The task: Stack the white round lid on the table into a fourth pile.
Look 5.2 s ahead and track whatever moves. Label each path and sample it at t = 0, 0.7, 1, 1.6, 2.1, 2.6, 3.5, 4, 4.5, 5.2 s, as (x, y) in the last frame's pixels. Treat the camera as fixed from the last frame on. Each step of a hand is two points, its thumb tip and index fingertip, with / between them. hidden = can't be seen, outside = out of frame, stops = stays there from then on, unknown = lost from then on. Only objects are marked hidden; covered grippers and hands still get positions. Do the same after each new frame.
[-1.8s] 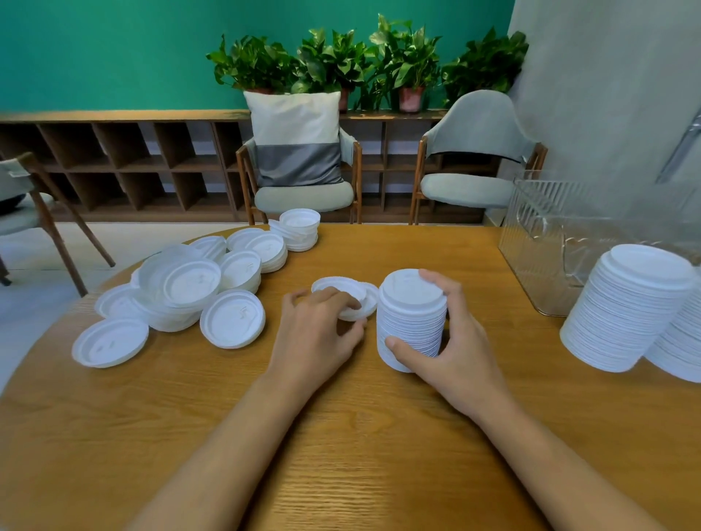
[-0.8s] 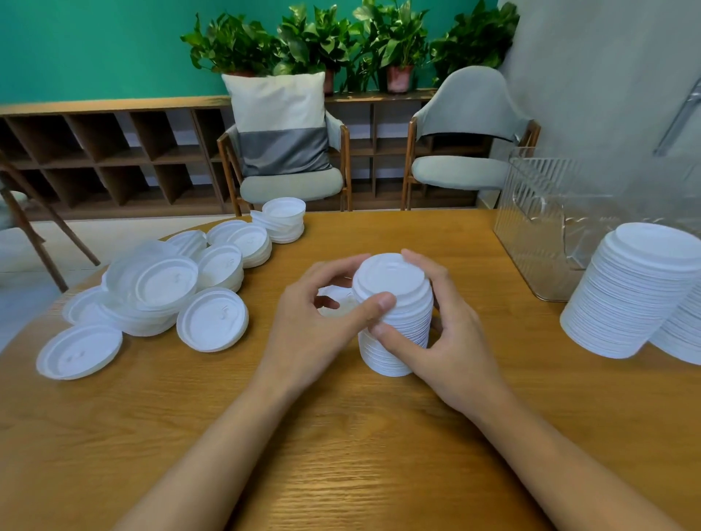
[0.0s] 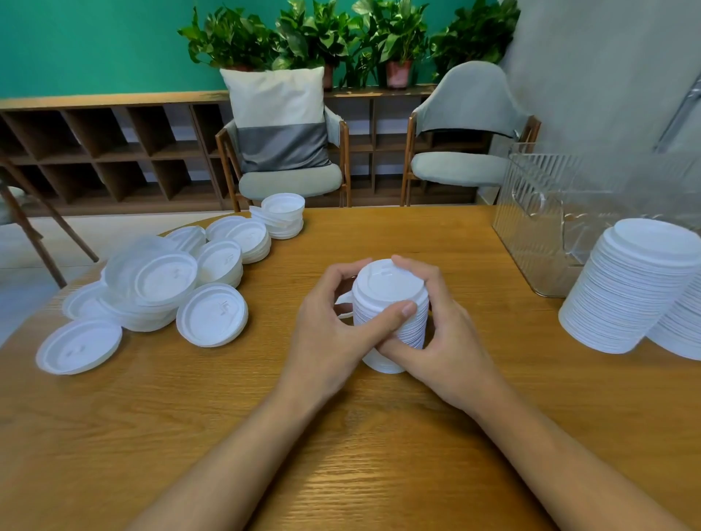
white round lid: (389, 285) (412, 275) (412, 275) (412, 275) hidden hidden hidden hidden hidden hidden
white round lid: (345, 303) (348, 291) (347, 278) (369, 257) (397, 272) (392, 282) (410, 266) stops
small bunch of white lids: (280, 219) (280, 219) (280, 219) (280, 219) (280, 219) (280, 219) (280, 219) (289, 212) (289, 220) (307, 267)
white round lid: (284, 204) (284, 204) (284, 204) (284, 204) (284, 204) (284, 204) (284, 204) (293, 201) (293, 208) (340, 257)
short stack of white lids: (248, 240) (248, 240) (248, 240) (248, 240) (248, 240) (248, 240) (248, 240) hidden hidden (248, 265)
left hand: (405, 309)/(376, 266) (343, 313)/(345, 311) (356, 305)/(343, 300) (345, 262)/(345, 236) (386, 281)/(368, 256) (390, 288)/(379, 248) (344, 266)/(357, 246) (302, 224)/(298, 198) (302, 232)/(294, 216) (336, 282)/(336, 276)
right hand: (373, 339)/(391, 265) (388, 323)/(415, 256) (392, 314)/(414, 255) (390, 309)/(423, 234) (387, 314)/(411, 245) (377, 323)/(402, 244) (373, 330)/(405, 245) (380, 320)/(419, 240) (380, 320)/(415, 240) (390, 323)/(426, 247)

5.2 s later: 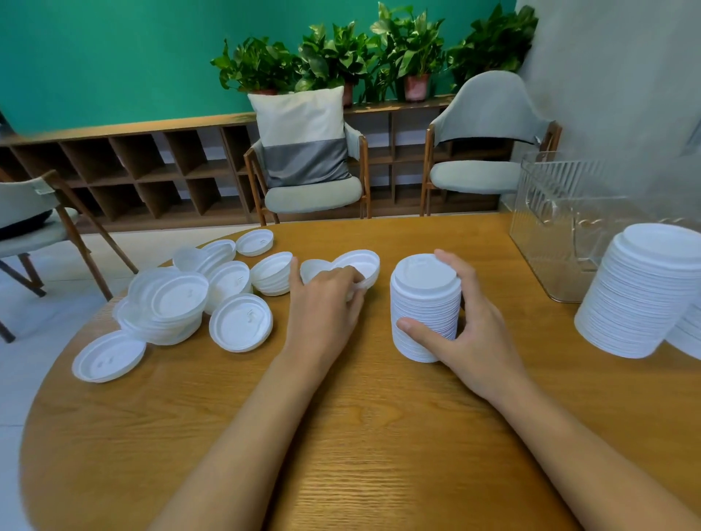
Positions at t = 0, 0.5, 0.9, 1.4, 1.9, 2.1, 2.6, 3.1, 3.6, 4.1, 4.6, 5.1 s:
white round lid: (357, 266) (376, 287) (373, 260) (419, 280) (423, 280) (422, 284) (423, 284) (439, 279) (439, 279) (439, 279) hidden hidden
white round lid: hidden hidden (378, 306) (378, 306) (378, 306) (378, 306) (378, 306) (381, 302) (373, 276) (399, 261) (426, 273) (425, 277)
left hand: (354, 289)/(353, 284) (388, 314)/(365, 307) (365, 262)/(350, 237) (411, 278)/(395, 280) (431, 304)/(406, 254) (438, 305)/(410, 261) (417, 288)/(405, 268) (393, 327)/(383, 302) (363, 285)/(363, 257) (379, 262)/(378, 238) (398, 279)/(408, 258) (432, 293)/(413, 256)
right hand: (403, 326)/(436, 255) (416, 332)/(444, 260) (427, 313)/(447, 262) (414, 319)/(434, 252) (412, 323)/(444, 245) (413, 326)/(433, 254) (415, 327)/(429, 263) (425, 316)/(443, 258) (420, 321)/(443, 259) (423, 313)/(442, 255) (419, 317)/(447, 242) (416, 320)/(438, 252)

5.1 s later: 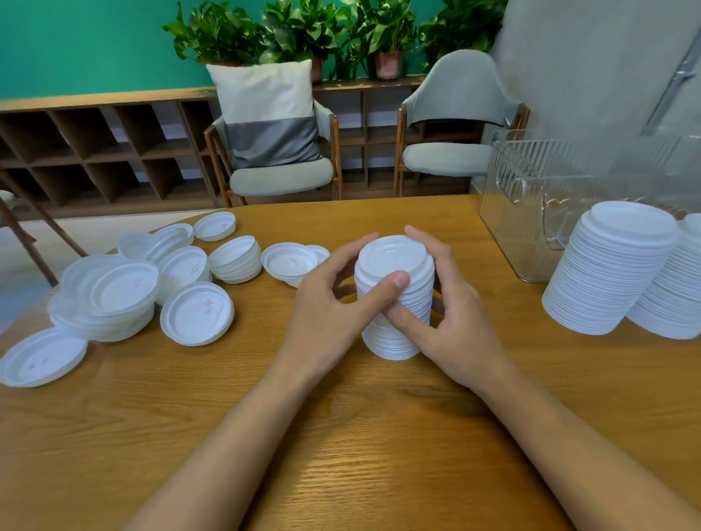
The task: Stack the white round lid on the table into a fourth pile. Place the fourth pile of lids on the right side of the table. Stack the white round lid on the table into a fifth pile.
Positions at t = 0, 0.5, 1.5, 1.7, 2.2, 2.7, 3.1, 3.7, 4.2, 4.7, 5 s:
tall stack of white lids: (394, 305) (394, 305) (389, 304) (399, 303) (598, 356) outside outside outside stops
white round lid: (393, 258) (390, 264) (388, 265) (399, 264) (624, 314) outside outside outside outside hidden hidden
left hand: (401, 276)/(381, 237) (408, 285)/(392, 248) (416, 287)/(389, 247) (390, 285)/(374, 241) (486, 369)/(492, 358) (575, 361)/(578, 365) (570, 359)/(576, 365) (579, 393)/(580, 394) (338, 386)/(346, 375) (125, 356)/(99, 319) (102, 327)/(37, 273)
right hand: (384, 305)/(407, 232) (385, 312)/(405, 238) (372, 335)/(398, 255) (378, 336)/(411, 253) (548, 377)/(637, 294) outside outside outside (377, 406)/(393, 353) (224, 370)/(239, 320) (179, 353)/(198, 298)

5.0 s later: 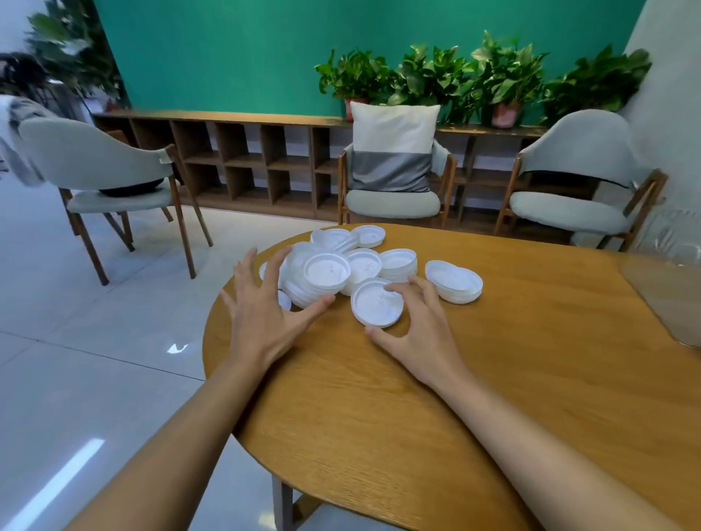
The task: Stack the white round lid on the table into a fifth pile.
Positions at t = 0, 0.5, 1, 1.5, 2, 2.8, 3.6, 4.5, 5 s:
untidy heap of white lids: (313, 278) (344, 287) (414, 297) (418, 294) stops
white round lid: (377, 303) (397, 306) (483, 324) (521, 320) (516, 318) (525, 318) (573, 328) (560, 350) (572, 360)
white round lid: hidden hidden hidden hidden hidden (512, 332) (515, 328) (512, 307) (529, 337)
white round lid: (326, 270) (356, 275) (425, 293) (435, 297) stops
left hand: (332, 296)/(291, 249) (353, 310)/(326, 282) (431, 324)/(406, 272) (500, 328)/(512, 319) (516, 333)/(502, 320) (516, 333)/(513, 301) (528, 331)/(524, 309) (500, 318)/(511, 304) (508, 325)/(525, 310)
right hand: (367, 330)/(384, 291) (382, 332)/(395, 316) (466, 350)/(478, 345) (526, 342)/(522, 340) (521, 340)/(518, 340) (539, 325)/(535, 325) (561, 352)/(568, 305) (540, 372)/(544, 327) (542, 374)/(547, 312)

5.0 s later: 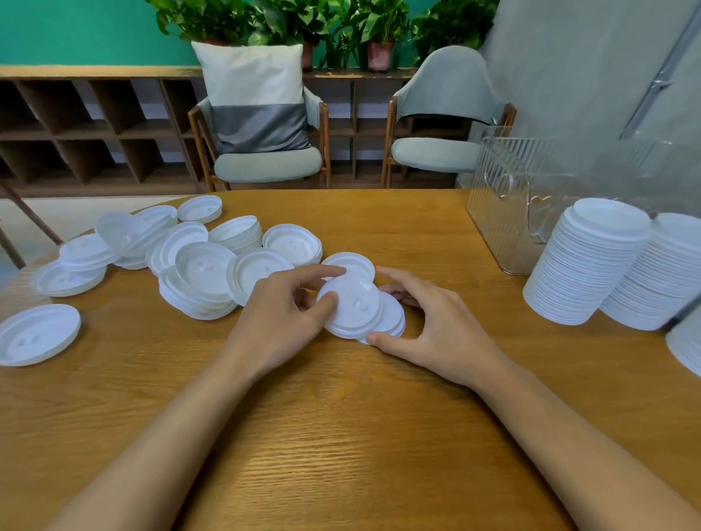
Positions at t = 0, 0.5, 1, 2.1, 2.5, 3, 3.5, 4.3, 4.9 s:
white round lid: (349, 304) (347, 315) (357, 317) (364, 320) (371, 318) (371, 318) (371, 318) hidden hidden
white round lid: (348, 268) (348, 268) (348, 268) (348, 268) (348, 268) (342, 272) (353, 272) (361, 309) (365, 315)
left hand: (333, 293)/(348, 273) (364, 329)/(356, 275) (371, 333)/(362, 272) (378, 337)/(369, 285) (340, 290)/(351, 273) (344, 300)/(341, 282) (343, 285)/(336, 233) (359, 333)/(366, 275) (384, 338)/(356, 297)
right hand: (369, 341)/(374, 270) (364, 353)/(365, 284) (364, 353)/(366, 281) (367, 354)/(369, 291) (364, 354)/(363, 288) (369, 348)/(369, 289) (369, 340)/(371, 276) (366, 347)/(370, 266) (362, 357)/(369, 279)

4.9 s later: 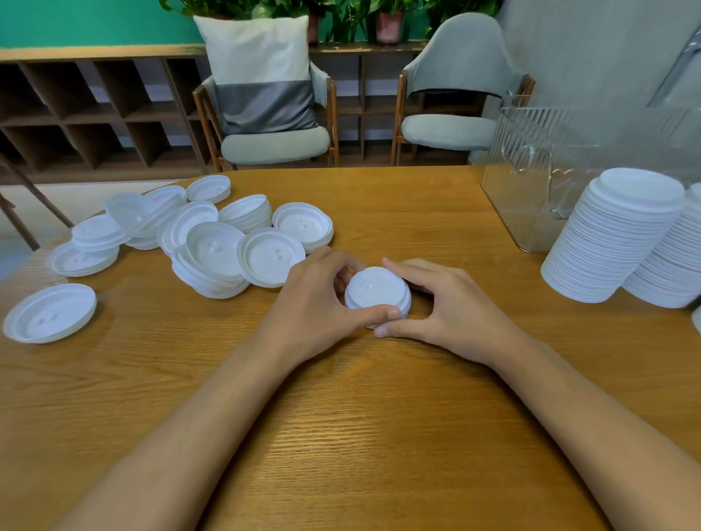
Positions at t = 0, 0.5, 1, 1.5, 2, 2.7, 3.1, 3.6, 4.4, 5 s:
white round lid: (378, 292) (378, 293) (358, 290) (358, 290) (358, 290) hidden hidden hidden hidden hidden
white round lid: (272, 256) (272, 256) (274, 258) (293, 260) (320, 252) (349, 290) (345, 296) (348, 300) (358, 293) (358, 293)
white round lid: hidden hidden hidden (262, 253) (275, 268) (275, 268) (275, 268) (275, 268) (286, 271) (312, 255)
left hand: (397, 315)/(368, 275) (389, 303)/(366, 278) (291, 285)/(293, 259) (293, 293)/(304, 274) (297, 257)/(297, 212) (336, 318)/(347, 249) (364, 318)/(332, 280) (368, 321)/(328, 291) (307, 293)/(314, 273) (313, 276)/(301, 203)
right hand: (376, 334)/(381, 257) (376, 333)/(382, 258) (353, 319)/(356, 259) (348, 316)/(351, 260) (346, 320)/(351, 252) (347, 336)/(347, 244) (343, 346)/(344, 252) (341, 343)/(346, 258) (347, 329)/(354, 253) (348, 326)/(358, 258)

